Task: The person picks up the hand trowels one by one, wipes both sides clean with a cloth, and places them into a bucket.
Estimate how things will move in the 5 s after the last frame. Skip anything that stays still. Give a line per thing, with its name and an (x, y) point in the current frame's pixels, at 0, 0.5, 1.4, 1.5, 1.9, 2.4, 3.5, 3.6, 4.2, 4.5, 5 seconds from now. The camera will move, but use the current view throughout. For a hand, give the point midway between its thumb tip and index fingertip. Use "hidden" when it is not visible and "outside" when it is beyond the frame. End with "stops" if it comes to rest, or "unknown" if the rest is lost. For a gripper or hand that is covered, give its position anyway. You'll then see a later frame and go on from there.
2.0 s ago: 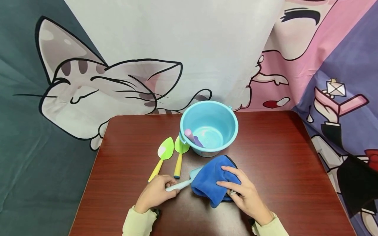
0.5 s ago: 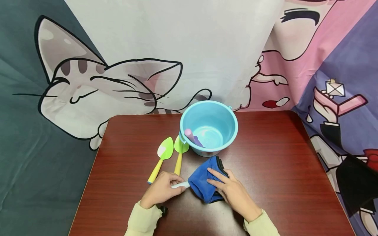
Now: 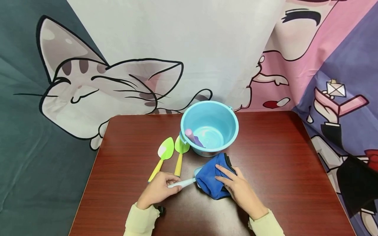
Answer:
light blue hand trowel: (193, 180) (189, 175) (182, 181) (182, 181) (183, 182) (188, 182) (191, 176) (191, 176) (193, 175) (196, 174) (191, 180)
blue cleaning cloth: (215, 176) (228, 167) (204, 177) (203, 176) (205, 178) (209, 177) (229, 170) (232, 170) (239, 169) (232, 171) (217, 174)
left hand: (181, 186) (176, 184) (184, 182) (184, 183) (187, 184) (187, 185) (177, 184) (177, 184) (179, 183) (185, 180) (189, 182)
right hand: (220, 183) (231, 176) (209, 185) (209, 184) (208, 184) (214, 183) (233, 174) (236, 173) (243, 172) (238, 175) (223, 179)

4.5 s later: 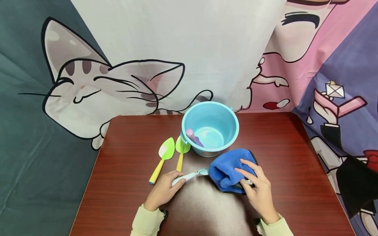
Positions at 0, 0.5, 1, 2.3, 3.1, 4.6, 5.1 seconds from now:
light blue hand trowel: (197, 174) (192, 180) (186, 183) (198, 180) stops
blue cleaning cloth: (233, 170) (217, 174) (209, 178) (224, 176) (228, 173) (217, 178) (227, 176)
left hand: (185, 180) (190, 181) (193, 184) (188, 185) (186, 183) (190, 185) (186, 186)
right hand: (239, 175) (224, 179) (213, 182) (229, 175) (233, 175) (222, 177) (231, 175)

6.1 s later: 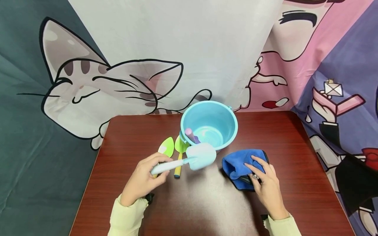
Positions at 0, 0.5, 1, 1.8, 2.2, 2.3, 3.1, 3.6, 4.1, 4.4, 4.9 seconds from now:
light blue hand trowel: (187, 161) (190, 131) (199, 125) (200, 135) (200, 138) (200, 140) (196, 139) stops
left hand: (170, 168) (175, 138) (189, 127) (199, 134) (201, 136) (203, 136) (166, 130) (151, 153) (156, 165) (158, 167) (160, 168)

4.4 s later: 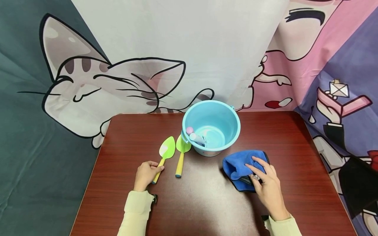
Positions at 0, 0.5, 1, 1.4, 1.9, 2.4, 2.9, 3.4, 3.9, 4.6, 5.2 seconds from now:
green trowel with yellow handle: (164, 159) (163, 159) (162, 158) (157, 155) (168, 168) (183, 176) (187, 182) (189, 183) (196, 181) (190, 178) (183, 186)
blue cleaning cloth: (246, 170) (246, 170) (244, 170) (240, 172) (231, 174) (220, 177) (211, 179) (211, 180) (218, 177) (235, 172) (207, 178)
left hand: (159, 167) (161, 167) (158, 165) (153, 163) (162, 177) (176, 183) (187, 187) (187, 188) (189, 188) (182, 185) (187, 189)
right hand: (249, 170) (249, 170) (247, 171) (243, 174) (234, 176) (224, 182) (215, 185) (215, 184) (223, 179) (238, 174) (212, 183)

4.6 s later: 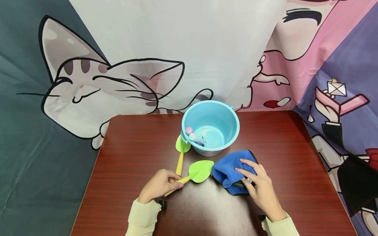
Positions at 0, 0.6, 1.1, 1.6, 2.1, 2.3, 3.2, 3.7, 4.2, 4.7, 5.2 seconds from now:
green trowel with yellow handle: (190, 178) (183, 186) (184, 186) (193, 182) (190, 178) (189, 178) (188, 169) (196, 171) (187, 178) (185, 180) (196, 175)
blue cleaning cloth: (234, 172) (207, 178) (207, 179) (213, 176) (223, 172) (229, 170) (233, 171) (222, 174) (213, 176) (209, 178) (219, 176)
left hand: (182, 185) (187, 189) (186, 190) (188, 187) (182, 186) (180, 186) (181, 177) (187, 178) (192, 179) stops
right hand: (238, 174) (212, 183) (212, 183) (218, 179) (228, 175) (233, 173) (238, 173) (229, 176) (217, 179) (215, 179) (224, 175)

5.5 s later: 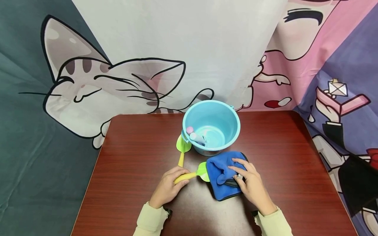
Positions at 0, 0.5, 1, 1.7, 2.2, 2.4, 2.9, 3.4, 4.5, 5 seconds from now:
green trowel with yellow handle: (197, 174) (193, 172) (193, 177) (190, 180) (199, 177) (198, 176) (189, 173) (180, 160) (191, 119) (191, 121)
blue cleaning cloth: (227, 174) (237, 173) (219, 176) (214, 177) (222, 176) (225, 175) (236, 173) (239, 171) stops
left hand: (189, 179) (186, 178) (195, 180) (196, 180) (192, 182) (189, 181) (177, 179) (165, 167) (183, 119) (189, 119)
right hand: (232, 172) (242, 172) (226, 176) (220, 177) (227, 176) (231, 174) (241, 172) (243, 171) stops

